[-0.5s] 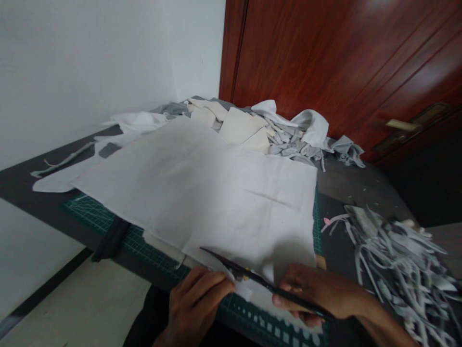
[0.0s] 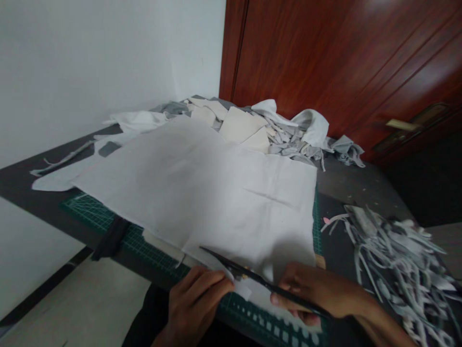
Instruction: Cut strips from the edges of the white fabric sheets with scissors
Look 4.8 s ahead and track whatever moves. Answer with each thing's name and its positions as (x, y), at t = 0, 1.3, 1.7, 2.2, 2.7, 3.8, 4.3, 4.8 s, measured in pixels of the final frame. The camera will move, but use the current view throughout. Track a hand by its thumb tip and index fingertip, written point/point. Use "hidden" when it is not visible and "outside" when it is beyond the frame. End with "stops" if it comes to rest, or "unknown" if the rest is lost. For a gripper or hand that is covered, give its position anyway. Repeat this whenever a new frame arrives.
black tailor's scissors: (253, 276) (253, 274) (253, 273) (240, 264) stops
left hand: (224, 288)/(233, 287) (226, 293)/(234, 292) (225, 296)/(235, 296) (225, 299)/(234, 297) (231, 288)/(239, 289) (233, 286)/(239, 285) (232, 286)/(239, 287) (232, 290)/(240, 290)
right hand: (270, 302)/(295, 316) (275, 300)/(291, 314) (279, 310)/(304, 314) (258, 298)/(281, 296) (257, 286)/(274, 294) (255, 288)/(277, 299) stops

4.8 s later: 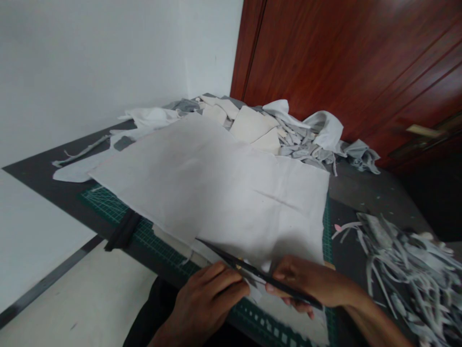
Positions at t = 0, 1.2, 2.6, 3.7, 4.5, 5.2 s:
black tailor's scissors: (248, 267) (244, 261) (238, 258) (237, 258) (237, 263) (239, 264)
left hand: (242, 291)/(249, 291) (242, 293)/(250, 294) (244, 291)/(250, 292) (246, 292)/(250, 294) (245, 295)/(252, 294) (237, 300)/(246, 301)
right hand: (264, 294)/(286, 306) (261, 293)/(285, 298) (256, 283)/(276, 291) (255, 282)/(276, 293) (254, 298)/(280, 296) (273, 318)/(282, 310)

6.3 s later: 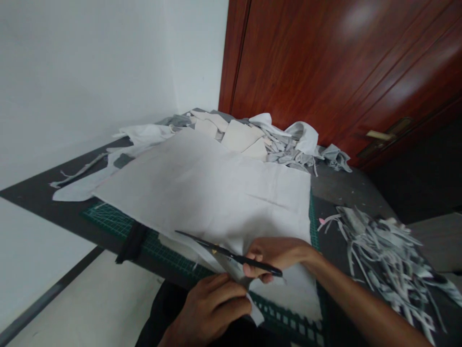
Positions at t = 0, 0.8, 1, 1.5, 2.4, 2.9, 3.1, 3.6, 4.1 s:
left hand: (247, 305)/(250, 311) (249, 304)/(252, 308) (251, 301)/(252, 305) (252, 298)/(253, 301) stops
right hand: (241, 283)/(263, 278) (238, 275)/(263, 274) (236, 266)/(259, 273) (235, 268)/(258, 276) (237, 266)/(259, 275) (235, 271)/(258, 276) (235, 271)/(257, 277) (233, 269)/(255, 275) (233, 267)/(258, 273)

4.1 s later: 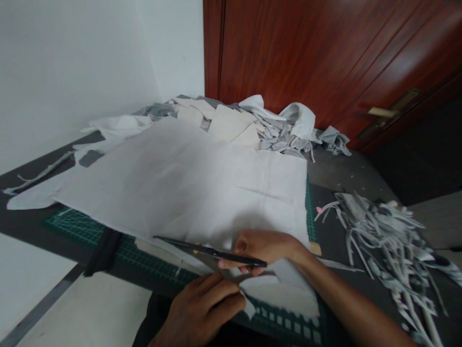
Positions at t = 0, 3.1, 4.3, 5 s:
black tailor's scissors: (204, 249) (177, 246) stops
large white fabric sheet: (201, 191) (179, 195) (195, 194) (194, 191)
left hand: (238, 305)/(243, 306) outside (226, 309)/(229, 313) (173, 261)/(174, 233)
right hand: (219, 271)/(248, 275) (185, 273)/(218, 278) stops

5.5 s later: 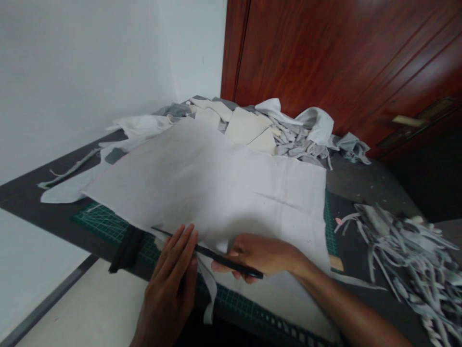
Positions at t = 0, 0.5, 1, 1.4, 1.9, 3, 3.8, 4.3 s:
black tailor's scissors: (201, 250) (202, 250) (202, 249) (201, 248) (200, 248) (200, 251) (178, 243) (176, 243)
right hand: (211, 272)/(241, 281) (212, 275)/(241, 281) (211, 266)/(240, 280) (210, 270)/(239, 281) (209, 270)/(239, 281) (215, 286)/(245, 283) (185, 272)/(220, 281) (186, 270)/(216, 283)

